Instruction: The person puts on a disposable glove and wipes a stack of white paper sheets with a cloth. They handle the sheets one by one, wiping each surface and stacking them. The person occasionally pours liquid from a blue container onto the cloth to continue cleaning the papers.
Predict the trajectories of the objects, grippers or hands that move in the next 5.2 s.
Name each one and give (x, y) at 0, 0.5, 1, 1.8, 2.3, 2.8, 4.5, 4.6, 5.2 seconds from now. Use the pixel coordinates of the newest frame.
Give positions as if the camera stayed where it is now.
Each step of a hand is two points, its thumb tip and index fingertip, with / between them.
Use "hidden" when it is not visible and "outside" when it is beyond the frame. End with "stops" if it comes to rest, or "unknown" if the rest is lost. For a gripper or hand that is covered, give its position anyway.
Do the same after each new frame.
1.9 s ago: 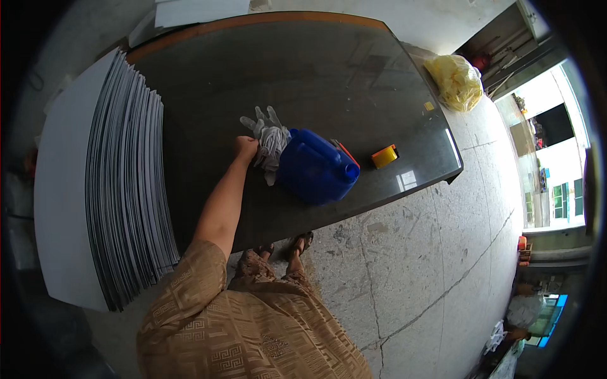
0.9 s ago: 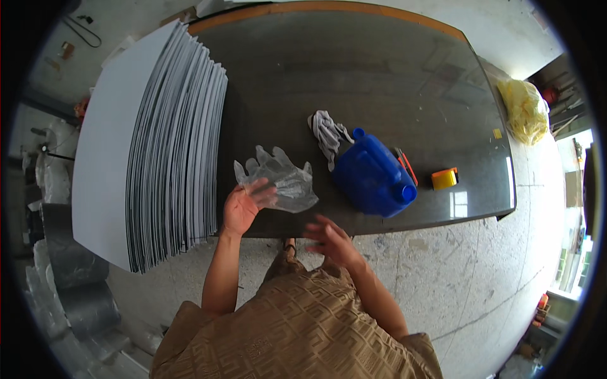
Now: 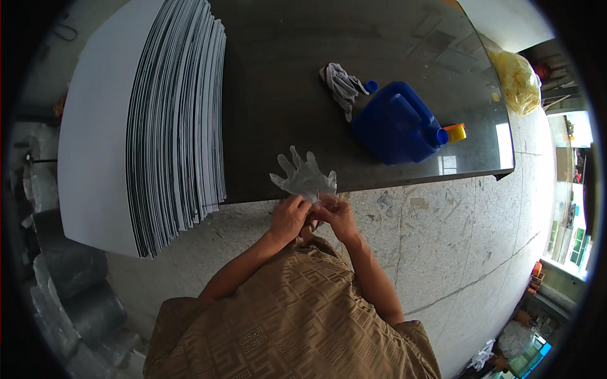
clear plastic glove: (307, 180) (309, 186) (320, 193) (337, 197) (326, 195) (329, 187) hidden hidden hidden
grey cloth with red trim: (342, 87) (342, 87) (342, 87) (342, 87) (342, 87) (342, 87) (335, 98) (329, 98) (281, 112)
left hand: (307, 212)/(308, 207) (300, 201)/(299, 200) (324, 219)/(323, 216) (338, 239)/(339, 235) (333, 238)/(337, 234) (331, 219)/(327, 215) (257, 268)/(252, 262) (255, 267)/(250, 262) (123, 268)/(114, 262)
right hand: (316, 207)/(317, 199) (319, 211)/(326, 198) (334, 214)/(327, 211) (370, 194)/(345, 174) (361, 186)/(331, 166) (338, 186)/(332, 164) (322, 78)/(334, 76) (319, 75)/(324, 75) (293, 70)/(270, 72)

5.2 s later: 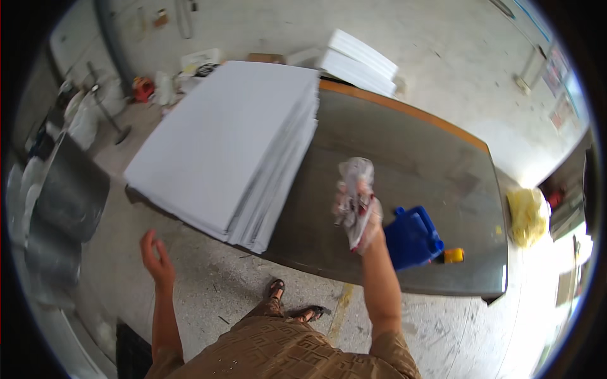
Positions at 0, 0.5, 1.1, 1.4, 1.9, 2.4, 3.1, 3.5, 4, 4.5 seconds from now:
grey cloth with red trim: (356, 199) (169, 124) (132, 158) (126, 157) (181, 109) (242, 58) (188, 142) (260, 58) (183, 200) (288, 60)
left hand: (158, 239)/(153, 228) (140, 179)/(133, 168) (148, 184)/(143, 175) (152, 187)/(148, 180) (153, 196)/(149, 191) (155, 200)/(145, 196) (154, 200)/(146, 199) (151, 201)/(142, 201) (150, 198)/(144, 199) (143, 197)/(140, 200)
right hand: (368, 180)/(352, 175) (197, 129)/(201, 92) (159, 171)/(151, 150) (150, 176)/(144, 149) (194, 118)/(194, 104) (247, 60)/(256, 52) (197, 153)/(201, 134) (263, 64)/(272, 57) (185, 217)/(175, 189) (289, 65)/(300, 57)

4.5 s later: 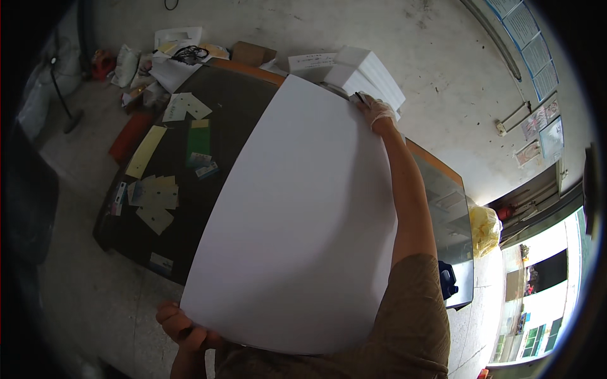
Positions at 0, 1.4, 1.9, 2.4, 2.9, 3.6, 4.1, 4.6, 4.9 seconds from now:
grey cloth with red trim: (362, 100) (378, 298) (413, 346) (402, 333) (415, 327) (430, 335) (419, 355) (415, 351) (422, 343)
large white paper sheet: (303, 208) (303, 208) (303, 208) (310, 216) (292, 180) (163, 193) stops
left hand: (214, 333)/(202, 333) (204, 317)/(196, 318) (200, 325)/(180, 295) (170, 312)/(172, 288) (160, 240)/(167, 227) (135, 246)/(138, 243) (160, 242)/(158, 232) (207, 266)/(203, 266) (133, 306)/(134, 305)
right hand: (356, 104)/(364, 94) (369, 307)/(374, 285) (415, 349)/(422, 331) (406, 339)/(408, 313) (423, 336)/(430, 308) (429, 345)/(445, 324) (419, 364)/(437, 339) (415, 361)/(428, 335) (423, 352)/(435, 326)

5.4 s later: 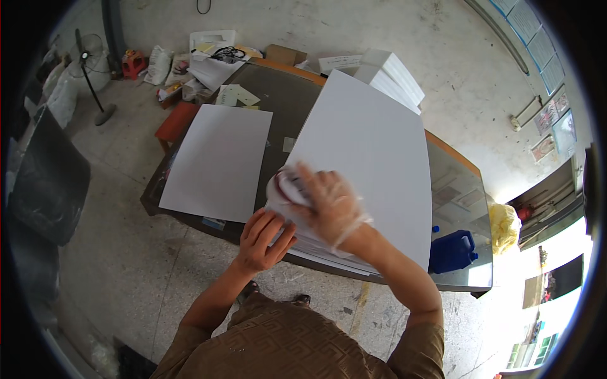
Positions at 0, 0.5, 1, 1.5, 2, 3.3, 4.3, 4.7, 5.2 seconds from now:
grey cloth with red trim: (292, 189) (299, 145) (346, 71) (324, 238) (371, 82) (395, 215) (408, 123) (398, 299) (434, 273)
left hand: (293, 237)/(292, 228) (305, 252)/(298, 243) (312, 256)/(302, 252) (302, 254)/(290, 249) (305, 260)/(290, 254) (290, 256)/(276, 241) (279, 250)/(268, 238) (280, 246)/(277, 232) (265, 232)/(258, 212)
right hand: (299, 209)/(306, 168) (303, 157)/(301, 132) (342, 72)/(348, 67) (331, 251)/(317, 223) (366, 86)/(375, 82) (389, 224)/(390, 197) (406, 128)/(412, 122) (392, 308)/(403, 283) (434, 276)/(441, 261)

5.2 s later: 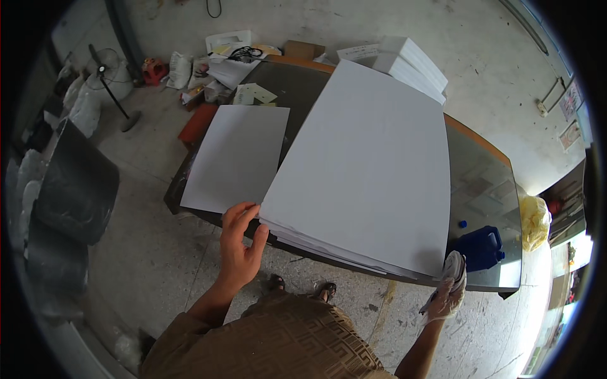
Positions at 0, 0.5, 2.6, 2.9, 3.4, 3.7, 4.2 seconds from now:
grey cloth with red trim: (451, 275) (447, 273) (456, 281) (451, 276) (459, 287) (454, 305) (459, 277)
large white paper sheet: (368, 166) (368, 172) (371, 166) (362, 144) (201, 109) (236, 147) (235, 156)
left hand: (265, 227)/(259, 207) (255, 213)/(254, 201) (346, 263)/(342, 225) (320, 194)/(321, 171) (177, 175)/(177, 165) (216, 195)/(218, 190) (212, 202)/(205, 199)
right hand: (451, 278)/(461, 261) (442, 279)/(449, 262) (471, 276)/(464, 256) (471, 267)/(457, 252) (479, 279)/(466, 264) (474, 299)/(461, 285) (482, 270)/(477, 249)

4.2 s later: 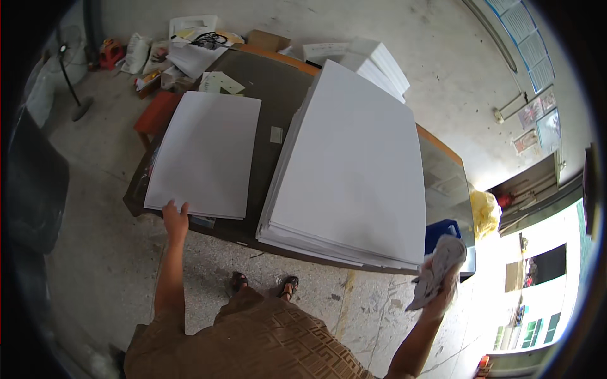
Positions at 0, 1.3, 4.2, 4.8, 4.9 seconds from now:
grey cloth with red trim: (438, 270) (336, 64) (403, 168) (409, 135) (415, 176)
left hand: (183, 204)/(174, 201) (322, 268)/(311, 259) (294, 268)/(287, 255) (293, 253)/(289, 246) (294, 249)/(291, 241)
right hand: (459, 264)/(451, 247) (330, 63)/(338, 60) (398, 197)/(397, 176) (407, 139)/(413, 134) (411, 184)/(418, 173)

